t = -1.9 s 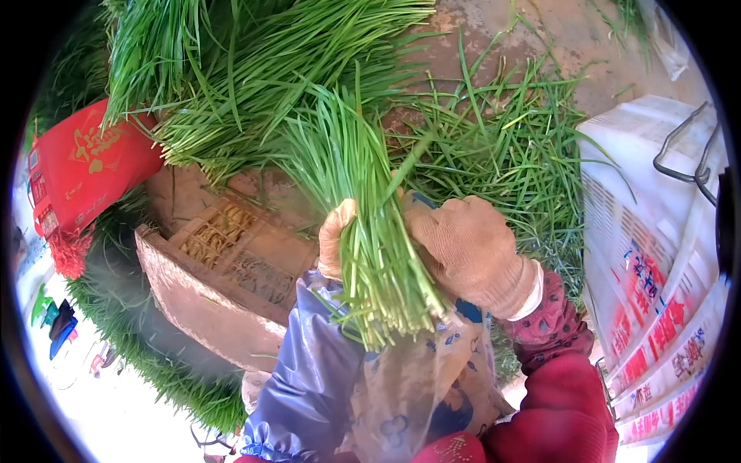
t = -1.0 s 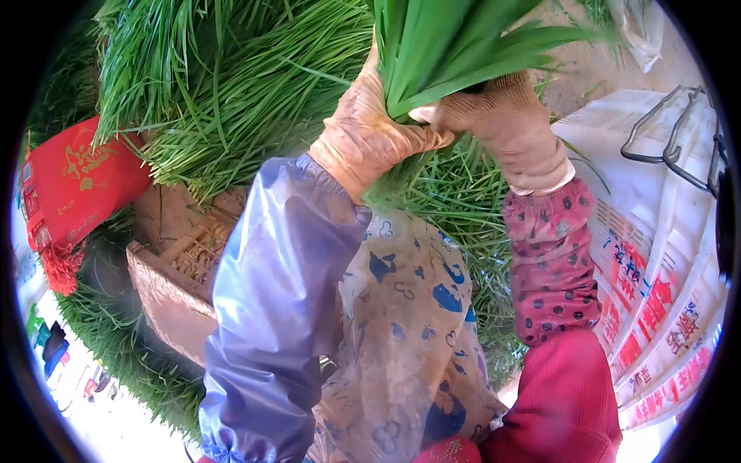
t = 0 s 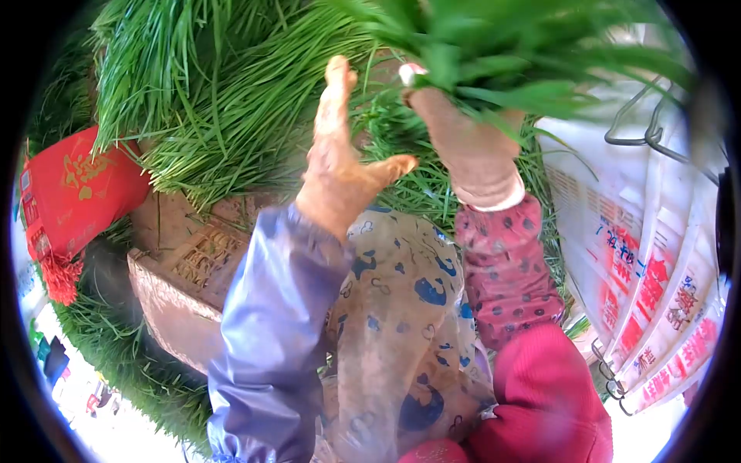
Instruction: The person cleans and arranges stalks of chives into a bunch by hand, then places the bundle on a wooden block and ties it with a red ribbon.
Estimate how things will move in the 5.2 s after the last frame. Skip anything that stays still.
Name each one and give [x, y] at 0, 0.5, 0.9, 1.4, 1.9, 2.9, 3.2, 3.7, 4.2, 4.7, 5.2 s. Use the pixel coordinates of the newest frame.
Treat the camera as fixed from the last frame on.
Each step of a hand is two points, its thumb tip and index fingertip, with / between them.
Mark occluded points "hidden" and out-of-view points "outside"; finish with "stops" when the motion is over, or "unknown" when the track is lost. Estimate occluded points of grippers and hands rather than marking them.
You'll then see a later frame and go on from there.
bunch of chives: [463, 67] [519, 145] outside outside outside outside outside outside outside outside outside
left hand: [408, 154]/[345, 70] outside/[266, 418] unknown
right hand: [412, 103]/[418, 68] [487, 147]/[508, 109] unknown

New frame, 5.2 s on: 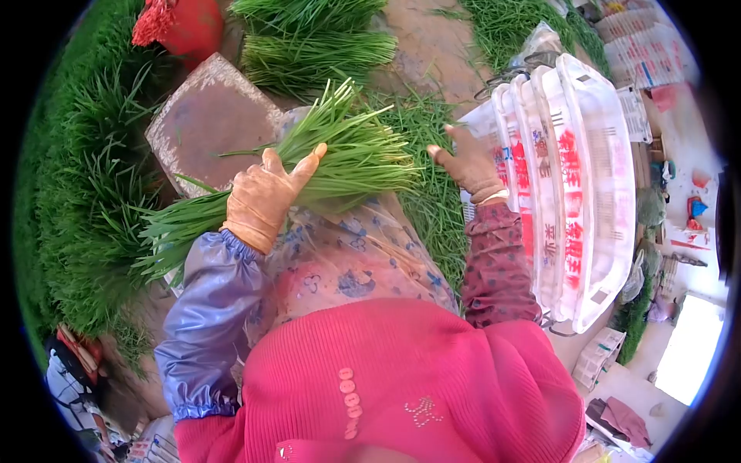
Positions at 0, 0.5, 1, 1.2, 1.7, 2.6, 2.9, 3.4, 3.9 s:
bunch of chives: [310, 179] [312, 185] [320, 190] [319, 184] [315, 189] [328, 194] [317, 199] [298, 170] [295, 162]
left hand: [264, 172]/[325, 144] [274, 180]/[334, 162] [278, 179]/[342, 172] [278, 181]/[340, 173] [272, 186]/[330, 176] [285, 199]/[335, 201] [271, 198]/[327, 191] [234, 182]/[285, 156] [252, 194]/[259, 149]
right hand: [435, 146]/[449, 128] [392, 135]/[391, 127] [417, 140]/[422, 140] [377, 143]/[382, 144] [428, 135]/[426, 120] [438, 112]/[436, 81] [402, 119]/[387, 94] [449, 146]/[449, 109] [449, 97]/[444, 82]

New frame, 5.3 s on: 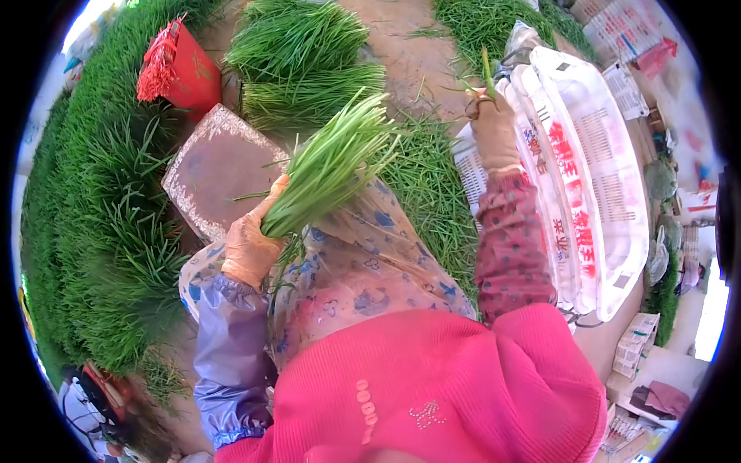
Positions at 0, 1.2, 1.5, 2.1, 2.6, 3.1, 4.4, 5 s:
bunch of chives: [315, 179] [283, 182] [277, 181] [274, 180] [287, 167] [290, 173] [278, 196] [293, 201]
left hand: [285, 220]/[284, 180] [253, 209]/[262, 158] [254, 204]/[257, 160] [265, 205]/[249, 159] [268, 200]/[266, 157] [279, 205]/[256, 160] [274, 278]/[275, 250] [285, 273]/[286, 243]
right hand: [481, 96]/[469, 95] [387, 190]/[386, 177] [362, 180]/[361, 179] [345, 147]/[362, 144] [345, 142]/[360, 116] [391, 117]/[395, 111] [354, 22]/[349, 41] [351, 119]/[323, 104]

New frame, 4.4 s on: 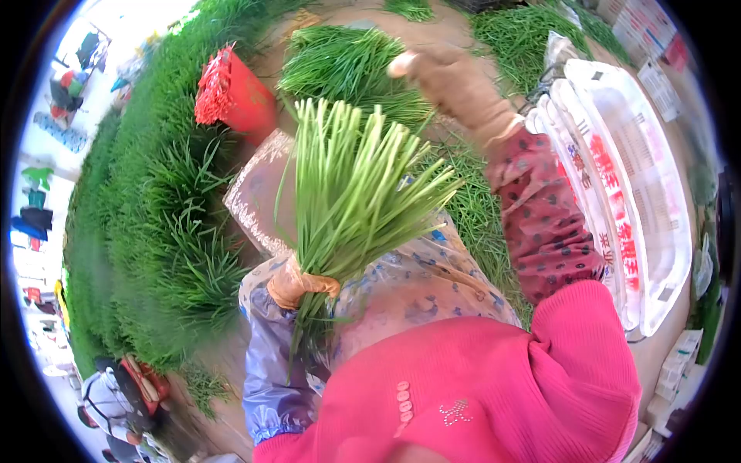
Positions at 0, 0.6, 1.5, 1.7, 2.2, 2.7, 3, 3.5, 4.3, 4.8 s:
bunch of chives: [342, 214] [355, 219] [362, 231] [351, 228] [337, 234] [337, 226] [322, 229] [309, 212] [401, 241] [382, 241]
left hand: [335, 288]/[338, 263] [346, 284]/[348, 256] [344, 302]/[350, 262] [336, 296]/[340, 269] [327, 297]/[330, 272] [332, 292]/[337, 267] [321, 293]/[325, 272] [318, 276]/[320, 245] [384, 290]/[391, 254] [380, 249]/[330, 172]
right hand: [401, 58]/[399, 75] [406, 145]/[380, 131] [442, 57]/[444, 57] [448, 130]/[439, 126] [450, 88]/[456, 86] [418, 199]/[418, 195] [483, 129]/[487, 119] [401, 194]/[355, 162] [410, 161]/[384, 147] [405, 177]/[385, 169]

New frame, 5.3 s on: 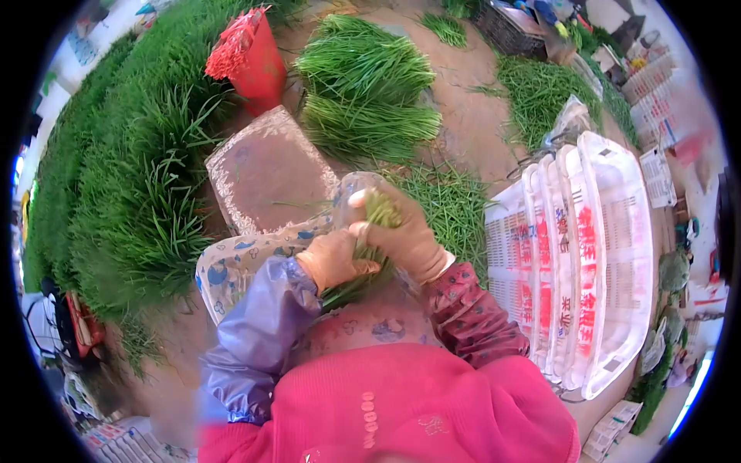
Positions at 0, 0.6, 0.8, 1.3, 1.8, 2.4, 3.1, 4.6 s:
bunch of chives: [368, 243] [521, 89] [484, 89] [324, 240] [325, 246] [326, 243] [315, 243] [318, 240]
left hand: [372, 273]/[361, 221] [295, 248]/[267, 184] [286, 250]/[270, 152] [284, 213]/[345, 164] [307, 192]/[362, 174] [278, 179]/[326, 158] [313, 203]/[345, 150] [334, 202]/[344, 168]
right hand: [357, 234]/[358, 195] [514, 13]/outside [476, 20]/outside [284, 168]/[271, 130] [304, 152]/[285, 102] [303, 215]/[294, 196] [427, 59]/[418, 48] [262, 139]/[259, 123]

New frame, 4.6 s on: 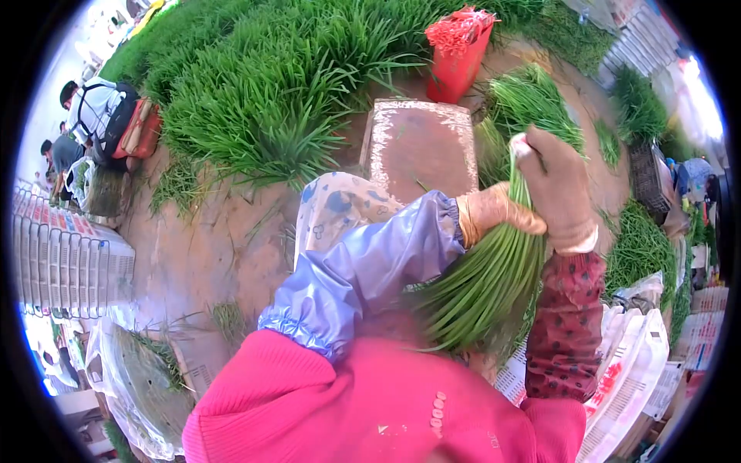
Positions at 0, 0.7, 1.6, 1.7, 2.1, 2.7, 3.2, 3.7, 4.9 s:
bunch of chives: [498, 255] [458, 58] [545, 195] [536, 220] [516, 246] [522, 255] [542, 239] [473, 153] [460, 176]
red ribbon: hidden hidden hidden hidden hidden [447, 35] [427, 138] [417, 174] [410, 172]
left hand: [534, 240]/[547, 220] [488, 40]/outside [434, 52]/[427, 44] [440, 41]/[432, 34] [427, 34]/[421, 31] [418, 28]/[419, 24] [413, 117]/[413, 119] [410, 106]/[424, 106] [405, 158]/[423, 130]
right hand: [522, 153]/[525, 138] [495, 149]/[541, 76] [549, 219]/[560, 200] [538, 243]/[551, 225] [513, 262]/[528, 250] [518, 270]/[536, 258] [536, 256]/[555, 241] [484, 157]/[476, 139] [523, 217]/[544, 207]

